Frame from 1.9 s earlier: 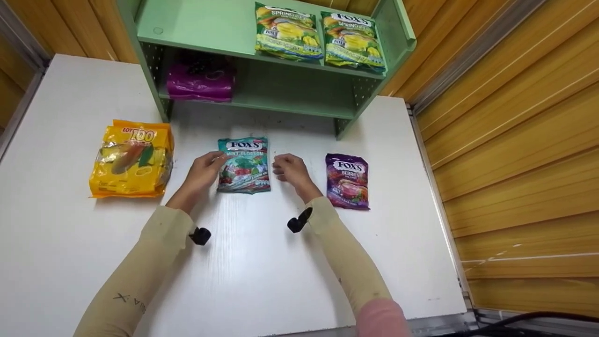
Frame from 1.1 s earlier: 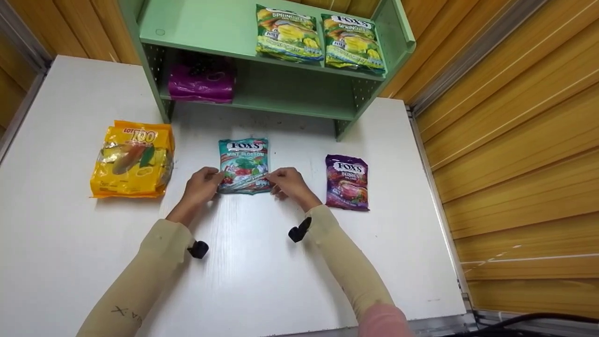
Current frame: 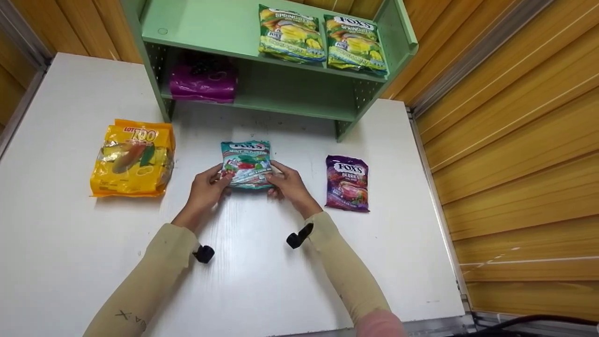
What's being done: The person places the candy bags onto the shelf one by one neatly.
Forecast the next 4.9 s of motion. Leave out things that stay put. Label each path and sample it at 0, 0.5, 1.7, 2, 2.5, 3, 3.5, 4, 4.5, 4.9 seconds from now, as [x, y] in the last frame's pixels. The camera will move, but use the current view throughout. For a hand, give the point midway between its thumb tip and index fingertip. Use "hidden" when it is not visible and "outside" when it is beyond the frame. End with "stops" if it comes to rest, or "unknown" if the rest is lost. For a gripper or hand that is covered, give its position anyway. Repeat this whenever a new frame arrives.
teal Fox's mint candy bag: [247, 165] [249, 163] [262, 139] [265, 134] [267, 127] [268, 122] [268, 116] [267, 111] [267, 103] [267, 98]
left hand: [232, 171] [235, 170] [244, 153] [248, 146] [250, 137] [250, 132] [251, 126] stops
right hand: [273, 171] [275, 169] [292, 154] [293, 149] [294, 141] [289, 139] [289, 132] [288, 127] [287, 120] [288, 116]

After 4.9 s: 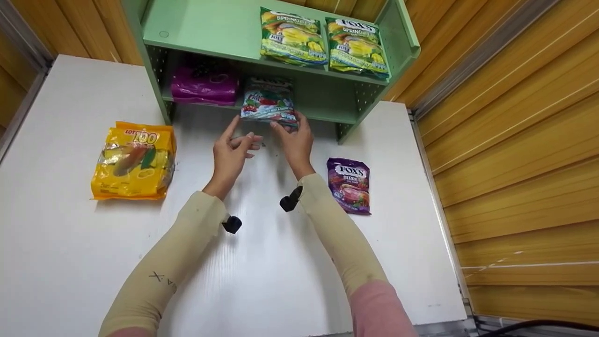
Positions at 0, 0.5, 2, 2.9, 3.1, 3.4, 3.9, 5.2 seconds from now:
yellow Lot 100 mango candy bag: [135, 161] [135, 161] [135, 161] [135, 161] [135, 161] [135, 160] [136, 161] [181, 169]
left hand: [249, 126] [250, 122] [234, 137] [135, 141] [120, 146] [115, 153] [118, 156] [163, 164]
right hand: [289, 119] [288, 114] [288, 120] [255, 148] [252, 150] [252, 153] [252, 157] [251, 163]

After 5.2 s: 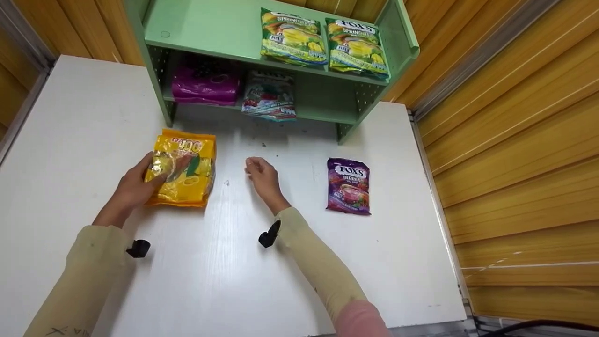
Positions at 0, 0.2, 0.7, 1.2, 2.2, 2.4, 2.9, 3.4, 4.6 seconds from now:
yellow Lot 100 mango candy bag: [182, 168] [187, 170] [207, 170] [225, 168] [247, 167] [245, 168] [245, 168] [246, 168] [260, 168]
left hand: [164, 163] [170, 164] [187, 167] [206, 166] [232, 167] [228, 169] [228, 184] [229, 184] [254, 189]
right hand: [251, 163] [251, 163] [250, 165] [256, 167] [271, 164] [273, 165] [271, 185] [266, 183] [280, 187]

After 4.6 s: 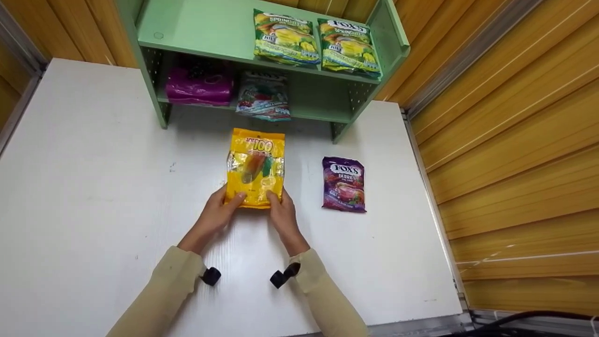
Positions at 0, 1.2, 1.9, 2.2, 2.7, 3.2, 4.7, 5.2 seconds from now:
yellow Lot 100 mango candy bag: [256, 168] [287, 159] [300, 149] [303, 144] [313, 135] [321, 127] [324, 106] [325, 101]
left hand: [250, 188] [278, 181] [289, 168] [292, 162] [303, 154] [312, 146] [312, 139] [315, 137]
right hand: [276, 187] [307, 182] [320, 171] [325, 165] [336, 158] [343, 147] [348, 121] [358, 122]

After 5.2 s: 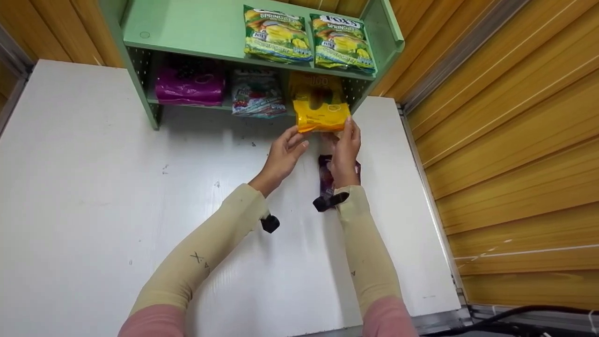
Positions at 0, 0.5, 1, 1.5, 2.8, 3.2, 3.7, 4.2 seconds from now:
purple Fox's berries candy bag: [327, 179] [327, 179] [327, 179] [327, 179] [327, 179] [327, 179] [342, 181] [342, 181]
left hand: [309, 136] [309, 130] [307, 121] [304, 119] [316, 166] [321, 183] [325, 192] [325, 192]
right hand: [353, 120] [351, 122] [348, 113] [342, 113] [366, 168] [366, 183] [360, 193] [356, 192]

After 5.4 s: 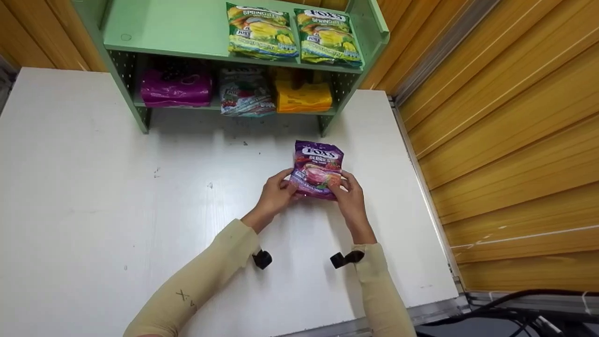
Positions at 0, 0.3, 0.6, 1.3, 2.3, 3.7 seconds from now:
purple Fox's berries candy bag: [316, 169] [308, 169] [295, 167] [253, 149] [193, 95] [179, 44]
left hand: [301, 180] [291, 180] [276, 181] [231, 172] [171, 120] [154, 58]
right hand: [337, 179] [331, 177] [319, 176] [278, 158] [229, 105] [212, 62]

